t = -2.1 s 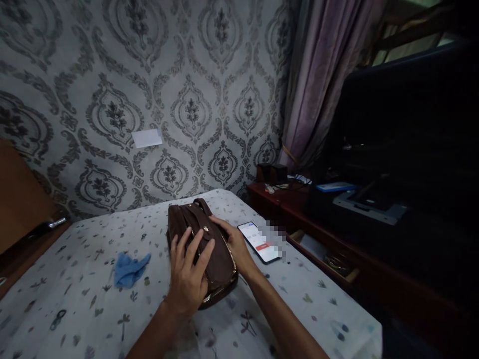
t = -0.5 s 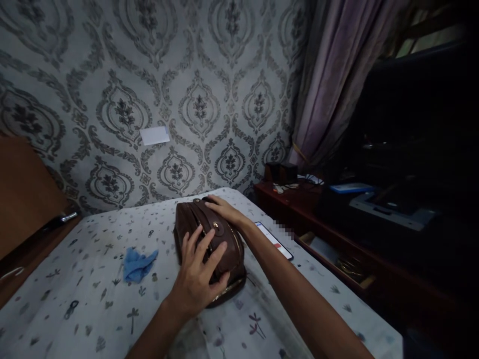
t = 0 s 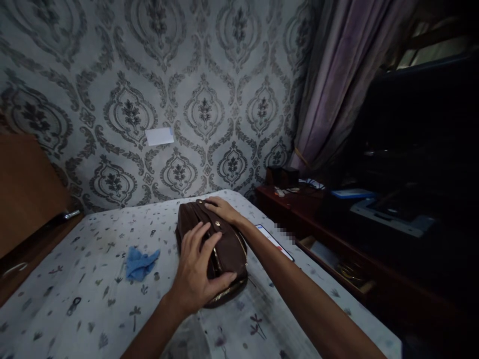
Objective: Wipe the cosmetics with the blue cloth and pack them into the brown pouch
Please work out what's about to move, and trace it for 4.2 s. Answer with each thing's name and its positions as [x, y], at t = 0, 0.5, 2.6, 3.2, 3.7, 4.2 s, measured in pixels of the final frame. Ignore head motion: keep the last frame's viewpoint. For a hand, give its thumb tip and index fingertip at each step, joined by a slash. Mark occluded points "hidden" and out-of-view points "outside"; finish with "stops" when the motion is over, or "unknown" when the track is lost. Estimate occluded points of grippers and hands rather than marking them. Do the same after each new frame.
right hand: [202, 205]/[201, 201] [200, 205]/[199, 203] [192, 215]/[193, 206] stops

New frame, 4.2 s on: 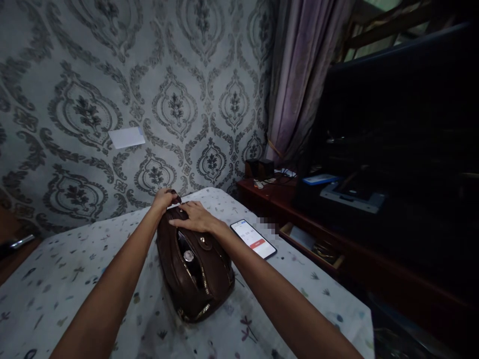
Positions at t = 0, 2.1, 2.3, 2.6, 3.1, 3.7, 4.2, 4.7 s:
right hand: [168, 223]/[176, 210] [176, 219]/[175, 209] [187, 215]/[184, 206] [188, 214]/[185, 215] [189, 213]/[185, 214] [188, 222]/[184, 216] [189, 220]/[192, 209] [193, 220]/[192, 216]

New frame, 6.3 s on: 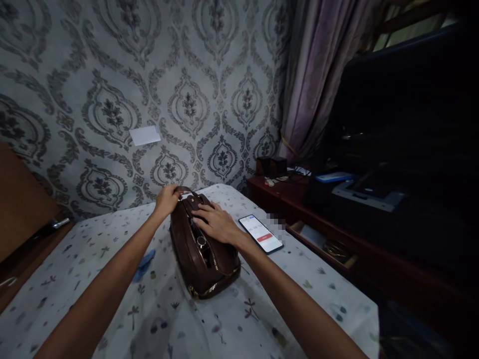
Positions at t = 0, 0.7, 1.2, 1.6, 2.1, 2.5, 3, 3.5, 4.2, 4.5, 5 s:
left hand: [182, 190]/[182, 192] [195, 194]/[191, 191] [189, 185]/[188, 184] [192, 185]/[191, 185] [199, 184]/[198, 185] [197, 195]/[198, 186] [196, 213]/[208, 214] [212, 249]/[223, 245] [198, 246]/[212, 239] [196, 247]/[213, 238] [176, 221]/[184, 207]
right hand: [192, 219]/[190, 213] [205, 210]/[199, 202] [199, 209]/[200, 206] [197, 216]/[200, 205] [197, 216]/[199, 206] [197, 216]/[199, 206] [200, 216]/[196, 211] [206, 208]/[197, 208] [210, 213]/[203, 207] [215, 231]/[209, 213] [214, 233]/[209, 217]

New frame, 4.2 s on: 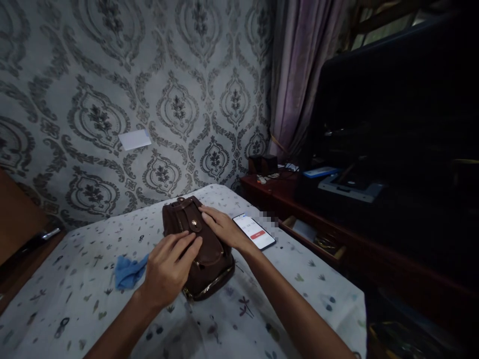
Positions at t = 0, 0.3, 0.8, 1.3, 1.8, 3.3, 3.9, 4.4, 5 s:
left hand: [188, 248]/[202, 239] [187, 249]/[203, 239] [167, 224]/[175, 210] [170, 200]/[172, 205] [171, 199]/[169, 208] [198, 199]/[192, 205] [175, 208]/[175, 210] [174, 204]/[171, 214] [179, 207]/[174, 219]
right hand: [201, 214]/[195, 208] [207, 232]/[200, 214] [205, 234]/[200, 218] [205, 237]/[201, 218] [208, 234]/[205, 216] [206, 242]/[202, 223] [207, 242]/[204, 222] [208, 243]/[204, 222] [211, 240]/[212, 221]

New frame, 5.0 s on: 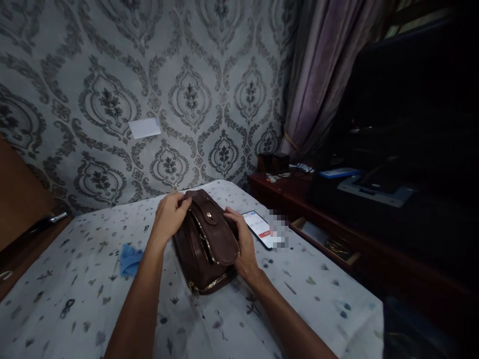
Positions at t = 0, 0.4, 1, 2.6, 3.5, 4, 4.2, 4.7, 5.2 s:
left hand: [189, 198]/[183, 210] [202, 201]/[202, 192] [206, 196]/[206, 202] [189, 202]/[184, 212] [200, 212]/[200, 208] [222, 222]/[224, 200] [224, 206]/[223, 207] [228, 202]/[219, 213] [216, 208]/[211, 204]
right hand: [221, 234]/[223, 215] [221, 235]/[218, 219] [221, 236]/[218, 219] [221, 238]/[218, 219] [222, 236]/[223, 217] [224, 236]/[228, 215] [224, 234]/[231, 215] [225, 235]/[231, 217] [235, 231]/[232, 234]

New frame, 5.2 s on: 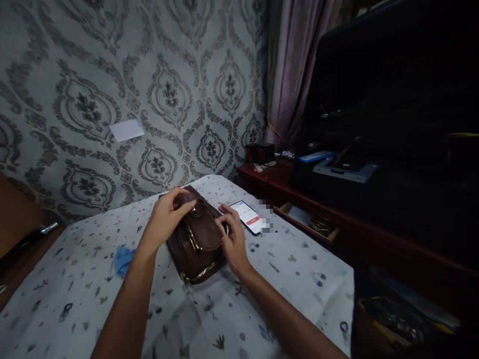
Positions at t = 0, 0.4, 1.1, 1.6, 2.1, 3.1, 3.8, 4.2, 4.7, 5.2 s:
left hand: [195, 200]/[192, 198] [182, 229]/[184, 227] [189, 242]/[193, 228] [180, 223]/[183, 214] [177, 215]/[180, 222] [208, 251]/[215, 232] [208, 251]/[218, 238] [208, 253]/[217, 239] [209, 253]/[216, 239] [186, 227]/[184, 218]
right hand: [216, 221]/[214, 224] [212, 218]/[209, 229] [212, 220]/[211, 231] [204, 233]/[210, 235] [205, 232]/[212, 236] [211, 232]/[212, 235] [211, 199]/[204, 197] [213, 200]/[212, 210] [210, 220]/[211, 207] [203, 243]/[216, 206]

